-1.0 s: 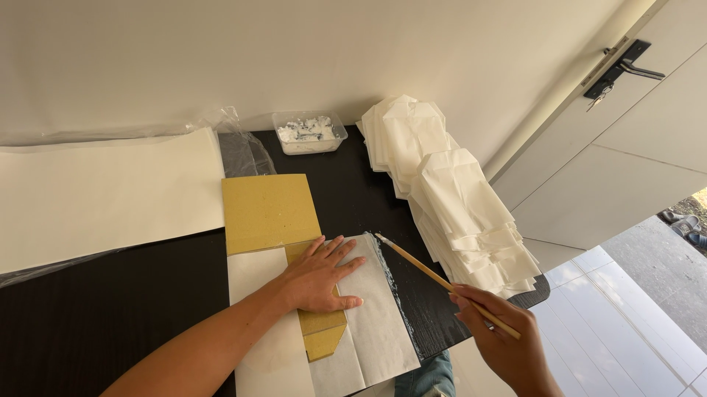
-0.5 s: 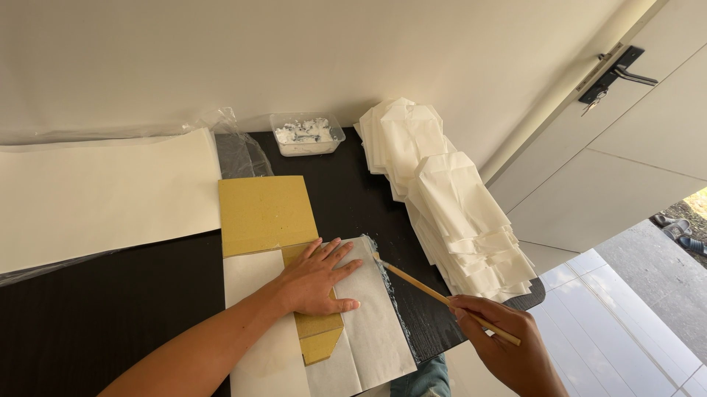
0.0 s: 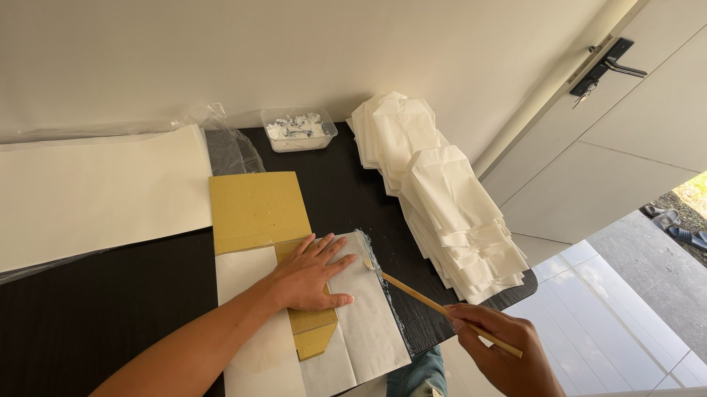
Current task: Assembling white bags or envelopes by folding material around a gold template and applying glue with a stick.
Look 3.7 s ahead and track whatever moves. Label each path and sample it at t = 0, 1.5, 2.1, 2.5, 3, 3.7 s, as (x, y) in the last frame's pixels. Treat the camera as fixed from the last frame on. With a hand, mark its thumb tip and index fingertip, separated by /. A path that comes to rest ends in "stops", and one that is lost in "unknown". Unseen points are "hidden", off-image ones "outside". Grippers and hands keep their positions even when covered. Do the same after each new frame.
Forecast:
wooden glue stick: (444, 311) (465, 366) (536, 320) (345, 144) (326, 127) (369, 128)
right hand: (461, 326)/(450, 315) (487, 388)/(476, 382) (554, 336)/(536, 325) (355, 148)/(350, 145) (332, 128)/(325, 132) (382, 127)/(377, 129)

